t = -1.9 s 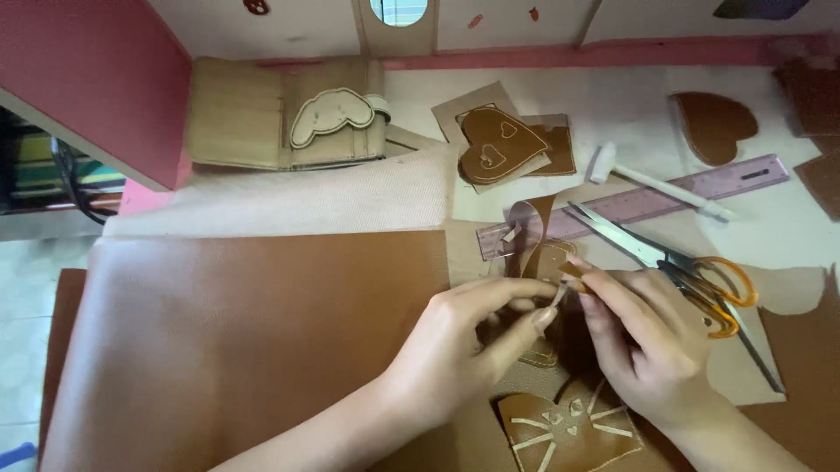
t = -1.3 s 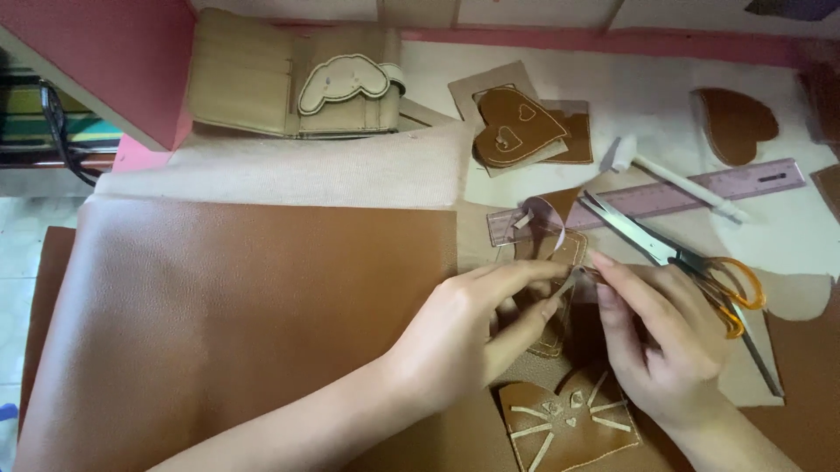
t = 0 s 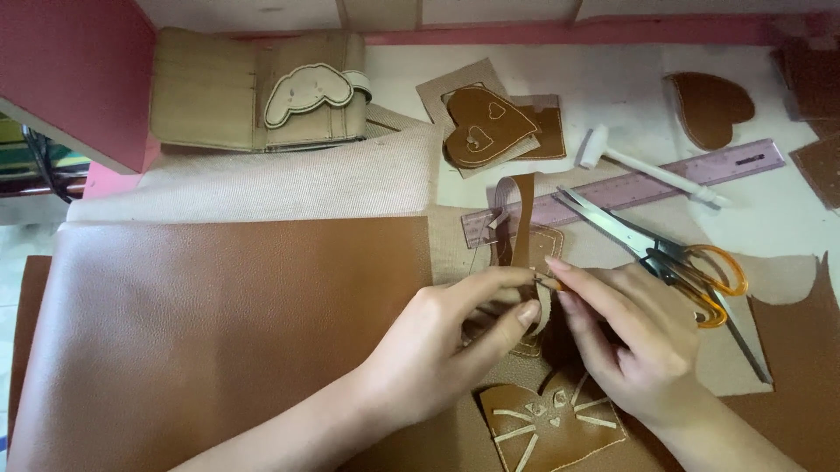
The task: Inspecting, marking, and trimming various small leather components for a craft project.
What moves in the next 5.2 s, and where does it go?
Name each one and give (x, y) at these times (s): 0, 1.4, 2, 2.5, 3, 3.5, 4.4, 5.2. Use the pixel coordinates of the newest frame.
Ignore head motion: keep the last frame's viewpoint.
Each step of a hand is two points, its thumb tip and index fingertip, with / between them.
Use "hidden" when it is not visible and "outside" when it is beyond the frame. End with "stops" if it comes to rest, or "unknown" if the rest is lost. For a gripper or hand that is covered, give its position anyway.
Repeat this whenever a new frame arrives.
yellow pencil: (555, 285) (547, 293) (544, 296) (544, 295) (546, 295) (546, 296) (555, 297) (552, 305)
left hand: (531, 320)/(537, 284) (526, 308)/(539, 295) (529, 310)/(538, 298) (538, 325)/(536, 315) (531, 308)/(539, 305) (535, 314)/(542, 302) (531, 310)/(542, 303) (533, 316)/(535, 314)
right hand: (561, 293)/(557, 265) (556, 300)/(546, 273) (555, 308)/(546, 281) (561, 309)/(550, 286) (562, 311)/(552, 286) (570, 304)/(554, 287) (560, 317)/(545, 284) (560, 322)/(551, 289)

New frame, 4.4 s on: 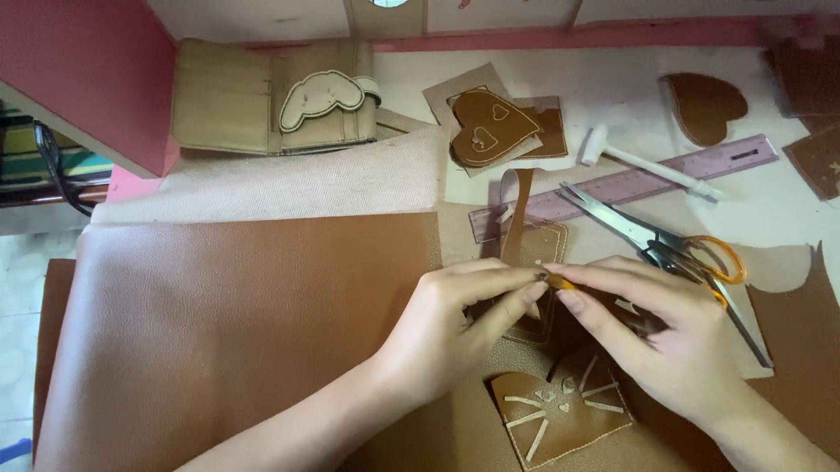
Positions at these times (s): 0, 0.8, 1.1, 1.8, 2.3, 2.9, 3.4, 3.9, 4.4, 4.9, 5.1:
yellow pencil: (562, 283) (559, 290) (552, 288) (593, 288) (537, 269) (541, 271) stops
left hand: (539, 294)/(549, 289) (541, 300)/(543, 300) (533, 292)/(535, 301) (525, 278)/(537, 285) (517, 266)/(526, 283) (521, 272)/(542, 262) (521, 275)/(534, 279) (523, 279)/(535, 277) (522, 273)/(532, 270) (525, 273)/(534, 281) (523, 274)/(531, 282)
right hand: (567, 302)/(552, 271) (566, 306)/(557, 275) (563, 300)/(556, 271) (561, 276)/(539, 259) (551, 291)/(538, 251) (555, 287)/(539, 251) (559, 277)/(546, 259) (560, 278)/(541, 255) (555, 281)/(537, 255) stops

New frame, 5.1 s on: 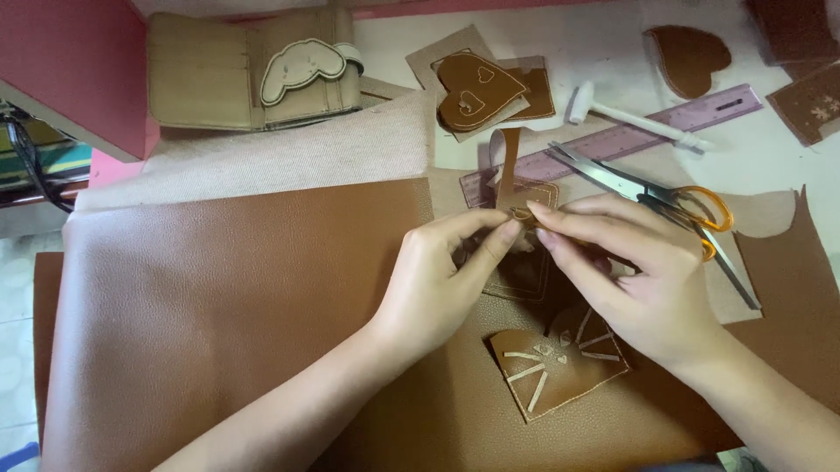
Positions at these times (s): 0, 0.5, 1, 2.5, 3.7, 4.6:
long narrow brown leather strip: (507, 189) (508, 191) (509, 189) (517, 180) (526, 196) (526, 195)
yellow pencil: (535, 224) (537, 224) (538, 223) (564, 226) (556, 234) (543, 241)
left hand: (515, 230)/(523, 239) (519, 230)/(532, 233) (515, 228)/(526, 232) (546, 263)/(533, 207) (522, 239)/(512, 238) (524, 245)/(531, 232)
right hand: (546, 240)/(535, 208) (546, 229)/(530, 212) (546, 241)/(530, 204) (563, 238)/(546, 198) (565, 256)/(546, 221) (555, 266)/(556, 240)

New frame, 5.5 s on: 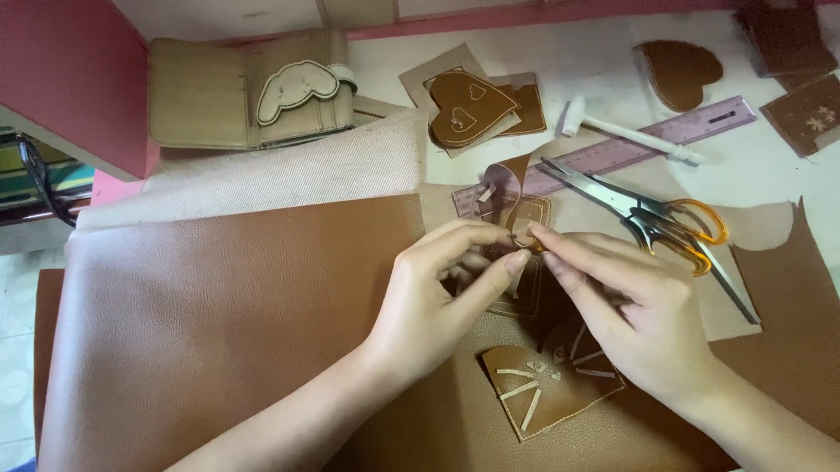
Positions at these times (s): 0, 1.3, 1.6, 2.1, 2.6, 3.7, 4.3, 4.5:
yellow pencil: (539, 249) (542, 266) (540, 263) (541, 260) (540, 266) (539, 263) (548, 261) (546, 260)
left hand: (519, 262)/(516, 247) (524, 274)/(514, 264) (523, 268)/(517, 262) (522, 268)/(520, 255) (521, 267)/(521, 266) stops
right hand: (553, 271)/(538, 233) (555, 288)/(541, 258) (552, 285)/(539, 254) (550, 280)/(537, 251) (556, 285)/(542, 252) (555, 276)/(538, 245) (554, 281)/(550, 246) (555, 278)/(544, 252)

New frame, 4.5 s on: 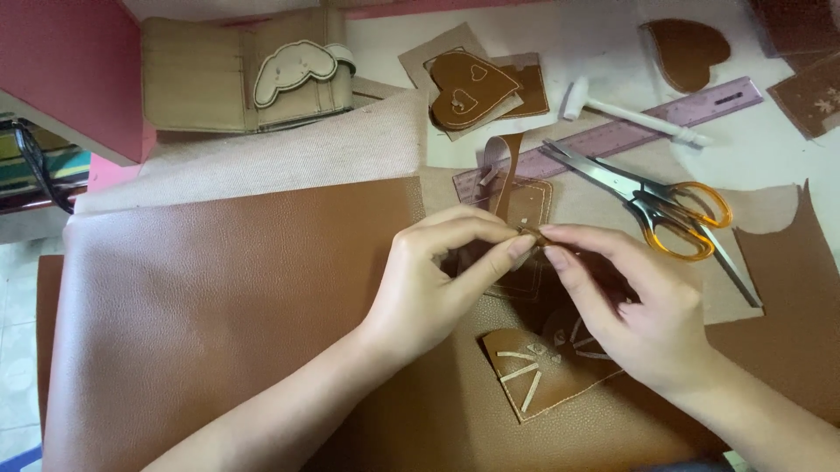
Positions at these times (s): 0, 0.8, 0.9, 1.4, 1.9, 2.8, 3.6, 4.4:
yellow pencil: (549, 243) (548, 245) (549, 245) (553, 258) (556, 272) (555, 239) (541, 243) (546, 242)
left hand: (524, 247)/(523, 247) (527, 254)/(529, 252) (528, 253)/(531, 250) (534, 259)/(516, 234) (533, 273)/(528, 244) (527, 251)/(528, 256) (526, 255)/(519, 257) (523, 248)/(523, 248)
right hand: (557, 260)/(547, 234) (564, 258)/(543, 227) (567, 259)/(542, 226) (563, 269)/(539, 242) (555, 293)/(538, 264) (555, 252)/(547, 231) (541, 254)/(542, 233) (542, 259)/(536, 219)

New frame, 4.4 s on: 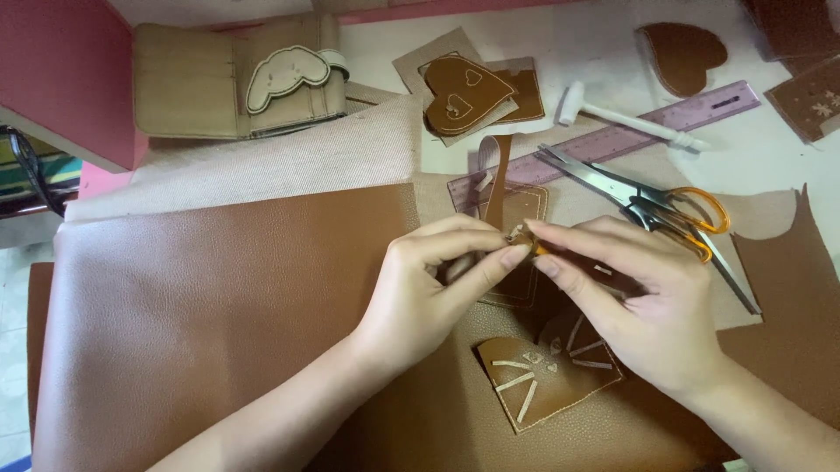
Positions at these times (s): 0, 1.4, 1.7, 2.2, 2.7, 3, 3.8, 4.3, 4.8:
yellow pencil: (541, 250) (540, 260) (568, 267) (542, 250) (545, 248) (544, 247) (532, 241) (531, 230) (528, 225)
left hand: (517, 257)/(517, 256) (524, 258)/(516, 267) (519, 260)/(519, 256) (512, 250)/(518, 239) (511, 247)/(516, 238) (513, 250)/(513, 223) (505, 247)/(507, 232) (506, 244)/(504, 233) (497, 237)/(494, 227)
right hand: (536, 268)/(530, 227) (542, 257)/(525, 232) (534, 269)/(525, 238) (542, 267)/(523, 223) (539, 257)/(522, 225) (540, 257)/(534, 231) (532, 250)/(527, 226) (539, 240)/(529, 221) (529, 237)/(520, 217)

